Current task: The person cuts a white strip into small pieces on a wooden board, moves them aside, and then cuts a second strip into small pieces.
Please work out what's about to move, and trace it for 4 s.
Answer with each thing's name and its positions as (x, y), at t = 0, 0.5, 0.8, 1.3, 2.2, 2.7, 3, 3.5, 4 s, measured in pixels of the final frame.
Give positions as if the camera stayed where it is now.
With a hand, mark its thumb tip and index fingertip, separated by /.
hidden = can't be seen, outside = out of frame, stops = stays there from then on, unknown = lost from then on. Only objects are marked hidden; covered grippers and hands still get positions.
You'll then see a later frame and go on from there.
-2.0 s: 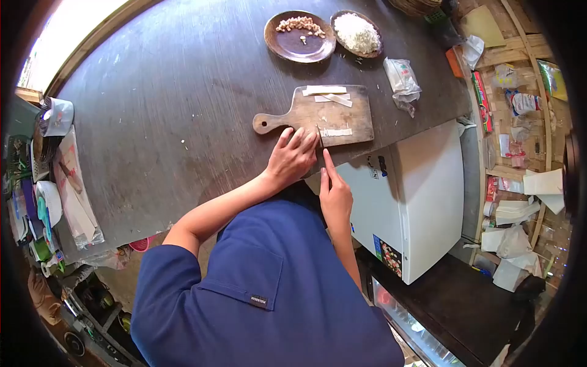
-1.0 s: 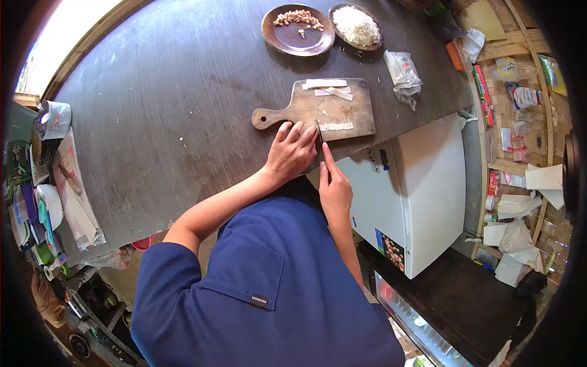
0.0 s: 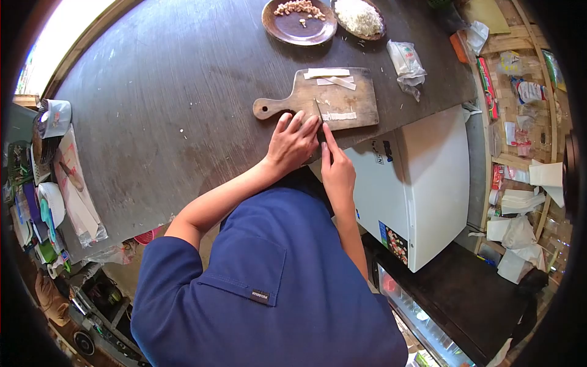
small kitchen knife: (322, 120) (324, 123) (323, 126) (322, 123) (324, 128) (323, 123) (323, 131) (326, 136) (326, 137)
right hand: (323, 145)/(325, 123) (325, 147)/(328, 126) (323, 151)/(327, 129) (323, 148)/(326, 127) (324, 153)/(328, 131) (323, 148)/(327, 126) (322, 156)/(326, 134) (327, 160)/(329, 139) (326, 162)/(329, 140)

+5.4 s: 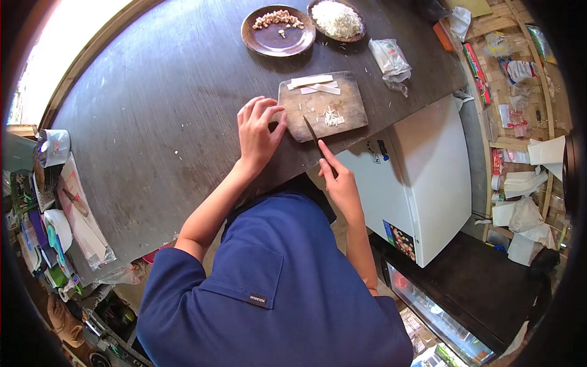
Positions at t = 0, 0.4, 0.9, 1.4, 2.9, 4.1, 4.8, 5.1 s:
small kitchen knife: (316, 138) (357, 133) (342, 136) (320, 133) (330, 134) (331, 135) (346, 133) (341, 139)
thin white food strip: (327, 89) (327, 89) (328, 88) (273, 91) (265, 107) (267, 109) (312, 118) (319, 115)
left hand: (283, 115)/(280, 109) (319, 94)/(322, 81) (323, 90)/(323, 87) (269, 97)/(270, 89) (265, 110)/(262, 97) (267, 113)/(265, 99) (315, 124)/(314, 111) (315, 125)/(319, 109)
right hand: (321, 162)/(321, 142) (353, 153)/(358, 134) (345, 156)/(349, 139) (326, 155)/(325, 137) (332, 155)/(332, 138) (339, 155)/(339, 138) (345, 152)/(348, 136) (343, 159)/(344, 142)

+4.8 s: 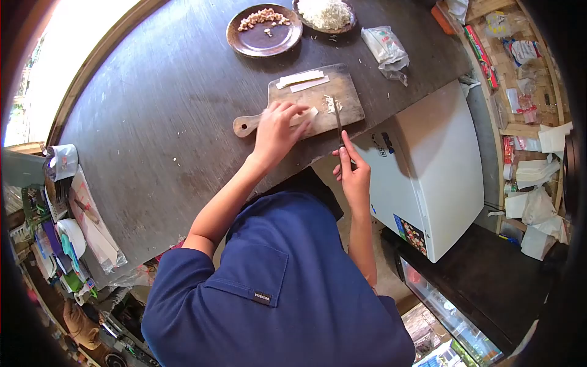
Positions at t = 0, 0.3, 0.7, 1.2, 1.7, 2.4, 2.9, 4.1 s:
small kitchen knife: (340, 129) (336, 135) (333, 127) (329, 123) stops
thin white food strip: (305, 117) (312, 112) (311, 111) (314, 111) stops
left hand: (306, 122)/(305, 109) (308, 123)/(310, 107) (309, 125)/(319, 108) stops
right hand: (340, 149)/(343, 132) (338, 157)/(339, 138) (340, 153)/(336, 129) (337, 152)/(334, 126) (337, 154)/(332, 128) (336, 154)/(334, 129) (337, 157)/(335, 132) (334, 154)/(331, 129)

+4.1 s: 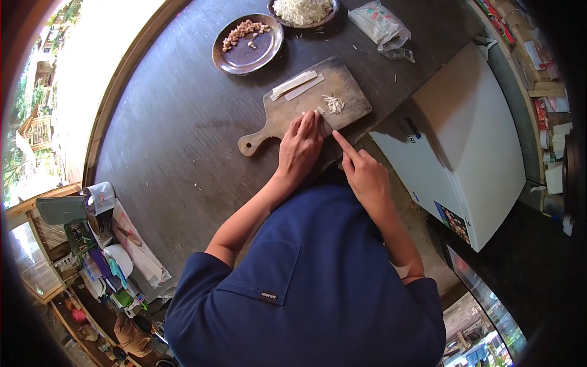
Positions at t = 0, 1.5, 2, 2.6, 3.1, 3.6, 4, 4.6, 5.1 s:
small kitchen knife: (331, 128) (328, 126) (330, 130) (329, 129) (324, 124) (321, 122) (323, 124) (326, 130) (327, 132)

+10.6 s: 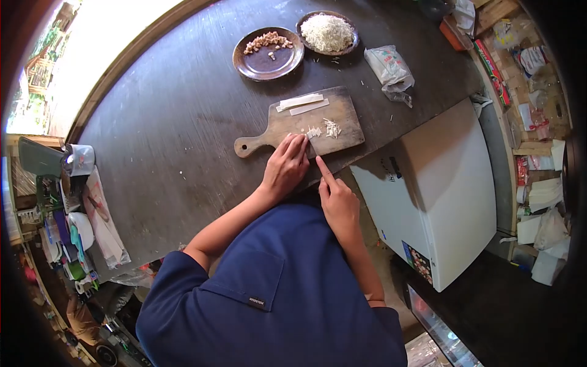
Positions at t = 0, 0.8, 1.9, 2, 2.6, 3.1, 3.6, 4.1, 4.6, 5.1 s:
small kitchen knife: (315, 153) (314, 153) (310, 149) (312, 154) (307, 144) (310, 148) (311, 152) (308, 149) stops
right hand: (321, 182)/(318, 157) (321, 182)/(318, 157) (316, 175)/(314, 149) (318, 181)/(316, 156) (315, 173)/(313, 148) (315, 174)/(313, 150) (317, 181)/(315, 156) (314, 178)/(312, 153) stops

